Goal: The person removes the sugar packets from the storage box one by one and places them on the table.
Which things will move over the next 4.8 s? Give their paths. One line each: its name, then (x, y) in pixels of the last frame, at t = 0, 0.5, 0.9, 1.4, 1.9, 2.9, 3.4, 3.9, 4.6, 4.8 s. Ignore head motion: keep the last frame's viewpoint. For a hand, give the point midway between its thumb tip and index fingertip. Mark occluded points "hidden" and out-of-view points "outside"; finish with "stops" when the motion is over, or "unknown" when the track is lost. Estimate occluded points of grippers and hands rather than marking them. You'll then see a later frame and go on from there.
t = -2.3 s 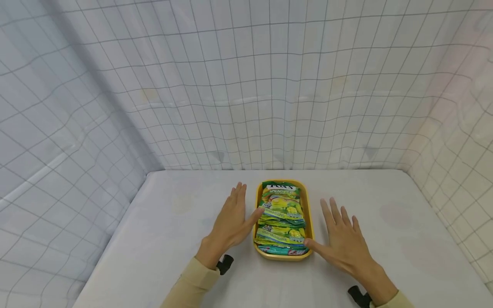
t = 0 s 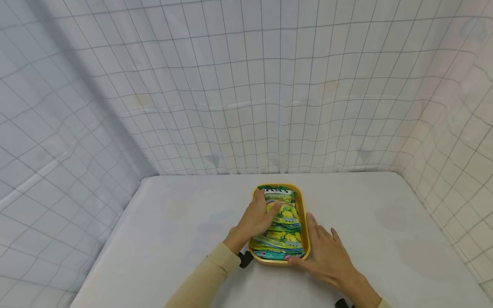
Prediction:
green and yellow Fox's candy packet: (281, 208) (280, 208) (280, 208) (280, 208) (280, 207) (282, 209) (281, 209) (280, 207) (259, 195) (250, 191)
left hand: (263, 196) (264, 200) (267, 205) (264, 204) (262, 200) (267, 202) (268, 202) (265, 201) (243, 192) (234, 187)

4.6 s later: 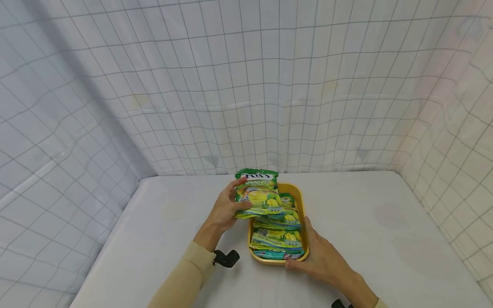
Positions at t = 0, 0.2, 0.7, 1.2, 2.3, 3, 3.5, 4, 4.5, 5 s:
green and yellow Fox's candy packet: (258, 193) (250, 189) (233, 187) (223, 194) (228, 213) stops
left hand: (242, 190) (233, 186) (215, 185) (206, 192) (212, 211) (215, 211) (211, 211) (212, 201) (223, 192) (234, 189)

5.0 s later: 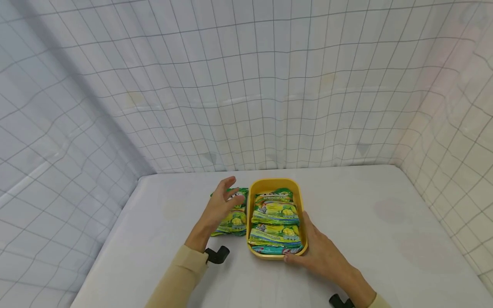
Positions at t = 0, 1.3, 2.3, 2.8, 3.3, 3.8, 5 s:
left hand: (232, 186) (257, 192) (260, 196) (258, 194) (263, 195) (264, 197) (255, 197)

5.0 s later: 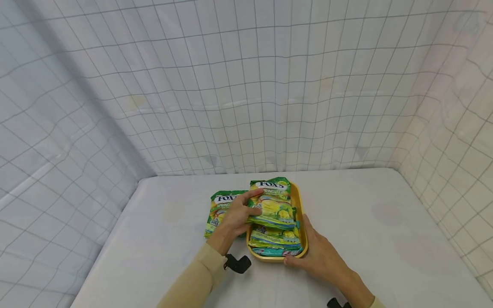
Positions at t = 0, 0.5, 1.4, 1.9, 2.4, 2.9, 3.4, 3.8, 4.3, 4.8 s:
green and yellow Fox's candy packet: (271, 204) (257, 204) (220, 201) (199, 206) (186, 208) (185, 214) (188, 216) (191, 213) stops
left hand: (256, 199) (241, 200) (203, 201) (184, 206) (171, 206) (168, 212) (171, 214) stops

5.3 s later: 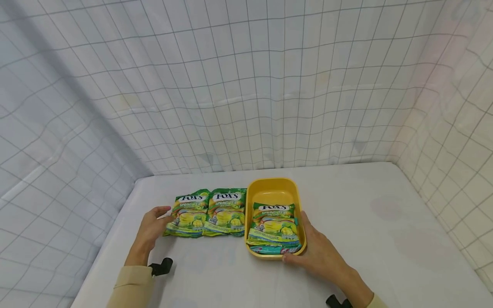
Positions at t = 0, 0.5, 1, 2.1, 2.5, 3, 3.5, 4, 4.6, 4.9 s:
left hand: (165, 211) (164, 197) (180, 189) (226, 191) (241, 194) (250, 201) (254, 204) (258, 208) (259, 211) (261, 212)

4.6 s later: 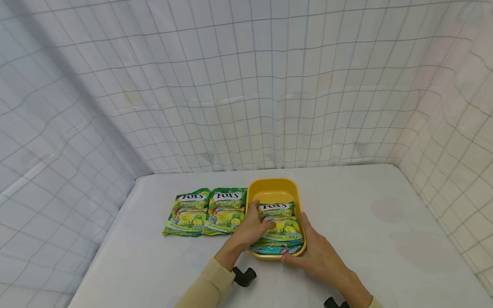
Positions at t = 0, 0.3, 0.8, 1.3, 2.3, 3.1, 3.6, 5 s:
green and yellow Fox's candy packet: (277, 223) (278, 223) (279, 223) (279, 221) (280, 217) (275, 216) (269, 216) (236, 231)
left hand: (259, 210) (261, 212) (261, 210) (263, 210) (263, 204) (259, 205) (254, 206) (221, 217)

